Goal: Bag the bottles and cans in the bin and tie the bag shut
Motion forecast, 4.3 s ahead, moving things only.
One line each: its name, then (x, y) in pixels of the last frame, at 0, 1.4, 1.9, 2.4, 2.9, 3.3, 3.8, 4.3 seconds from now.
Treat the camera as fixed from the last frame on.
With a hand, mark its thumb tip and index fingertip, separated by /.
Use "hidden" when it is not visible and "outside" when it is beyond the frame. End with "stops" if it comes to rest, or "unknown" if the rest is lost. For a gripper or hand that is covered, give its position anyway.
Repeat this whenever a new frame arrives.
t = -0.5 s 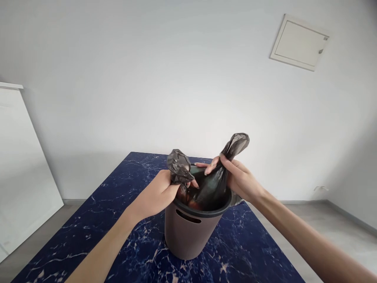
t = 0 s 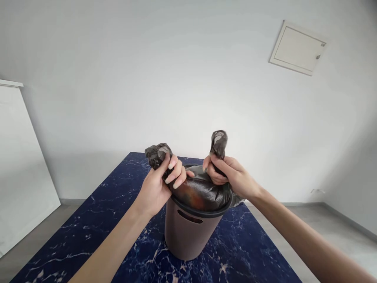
black bag of bottles and cans: (199, 191) (199, 183) (200, 185) (200, 191) (203, 202) (204, 199) (206, 200) (198, 196)
left hand: (177, 152)/(171, 173) (211, 200)/(180, 145) (209, 191)/(195, 171) (196, 190)/(192, 190) (186, 179)/(193, 191) (185, 178)/(190, 188) (192, 183)/(195, 191) (193, 177)/(198, 163)
right hand: (210, 155)/(205, 172) (203, 153)/(192, 157) unknown

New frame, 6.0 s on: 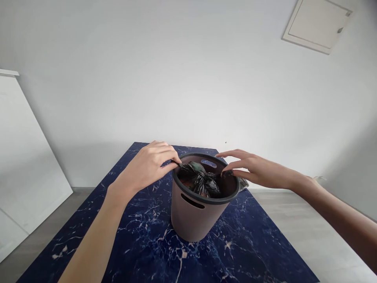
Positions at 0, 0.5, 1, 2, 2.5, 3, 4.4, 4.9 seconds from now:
brown plastic waste bin: (199, 204) (199, 204) (199, 204) (199, 204) (199, 204) (196, 175) (186, 162) (186, 162)
black bag of bottles and cans: (203, 182) (195, 181) (205, 168) (293, 209) (270, 211) (276, 211) stops
empty black bin liner: (243, 184) (243, 184) (243, 184) (243, 184) (243, 184) (243, 184) (250, 142) (215, 172)
left hand: (178, 162)/(179, 167) (180, 164)/(179, 169) (182, 162)/(177, 137) (212, 204)/(207, 199) (214, 188)/(207, 187) (198, 171)/(193, 170) (212, 167)/(206, 172) (223, 180)/(213, 210)
right hand: (231, 171)/(222, 176) (200, 179)/(200, 177) (217, 145)/(220, 147) (308, 201)/(308, 204) (278, 211)/(277, 210) (298, 198)/(296, 195) (253, 172)/(239, 159) (255, 233)/(237, 214)

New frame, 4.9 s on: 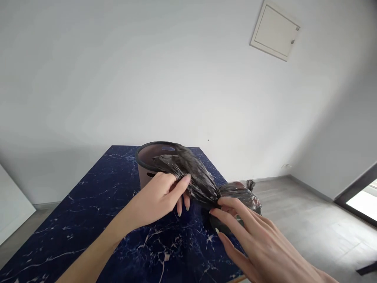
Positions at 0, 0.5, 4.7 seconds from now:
brown plastic waste bin: (157, 167) (157, 167) (181, 201)
empty black bin liner: (191, 173) (198, 222) hidden
left hand: (195, 182)/(186, 213) (198, 188)/(182, 204) (174, 178)/(173, 158)
right hand: (225, 229)/(209, 213) (214, 254)/(212, 249) unknown

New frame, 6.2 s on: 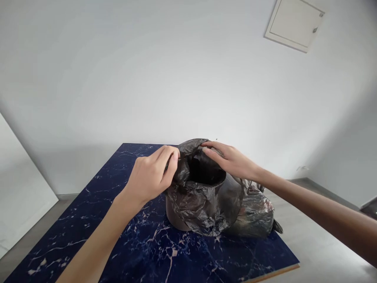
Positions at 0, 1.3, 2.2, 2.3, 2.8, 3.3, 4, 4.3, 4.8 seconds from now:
brown plastic waste bin: (194, 193) (194, 193) (191, 191) (191, 191) (191, 190) (194, 170) (212, 163) (217, 161) (217, 161)
empty black bin liner: (204, 189) (198, 189) (193, 190) (193, 190) (192, 188) (195, 163) (213, 157) (219, 155) (219, 155)
left hand: (175, 156)/(179, 158) (161, 169)/(160, 170) (162, 149)/(176, 152) (162, 148)/(174, 152) (175, 193)/(171, 141) (165, 193)/(160, 161) (171, 188)/(167, 166) (173, 188)/(169, 168) (168, 204)/(165, 187)
right hand: (204, 148)/(198, 147) (219, 140)/(211, 142) (208, 154)/(201, 153) (212, 151)/(205, 153) (211, 195)/(206, 174) (202, 168)/(209, 164) unknown

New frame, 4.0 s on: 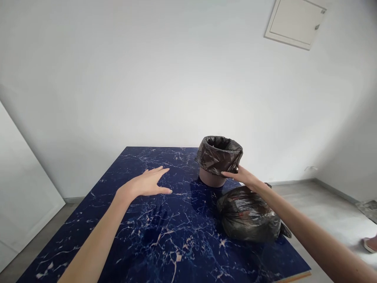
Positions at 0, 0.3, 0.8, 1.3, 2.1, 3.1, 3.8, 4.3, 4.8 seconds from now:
black bag of bottles and cans: (249, 215) (249, 215) (249, 215) (249, 215) (249, 215) (249, 215) (249, 215) (215, 207) (188, 200)
left hand: (174, 191)/(170, 169) (176, 191)/(172, 171) (171, 207)/(169, 190) (169, 209)/(169, 195) (168, 209)/(169, 195) (168, 211)/(172, 198) (169, 212)/(173, 200) (169, 211)/(172, 200) (158, 196)/(155, 188)

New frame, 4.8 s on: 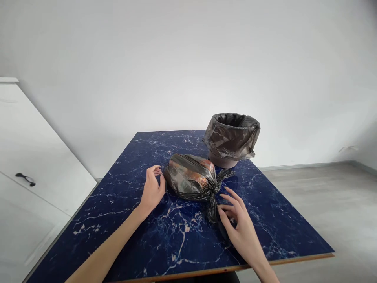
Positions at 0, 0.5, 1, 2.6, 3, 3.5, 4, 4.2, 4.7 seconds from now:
black bag of bottles and cans: (191, 178) (191, 181) (189, 183) (165, 215) (168, 214) (168, 212) (173, 202) (168, 206) (184, 205)
clear plastic bottle with teal cap: hidden hidden hidden (177, 207) (177, 207) (177, 207) (170, 193) (150, 193) (108, 173)
left hand: (163, 175)/(161, 168) (181, 200)/(190, 197) (183, 190)/(191, 188) (128, 226)/(135, 212) (141, 238)/(147, 226) (163, 227)/(162, 209) (158, 196)/(157, 187) (135, 192)/(130, 188) (92, 154)/(78, 152)
right hand: (222, 209)/(220, 196) (205, 224)/(203, 201) (205, 221)/(202, 204) unknown

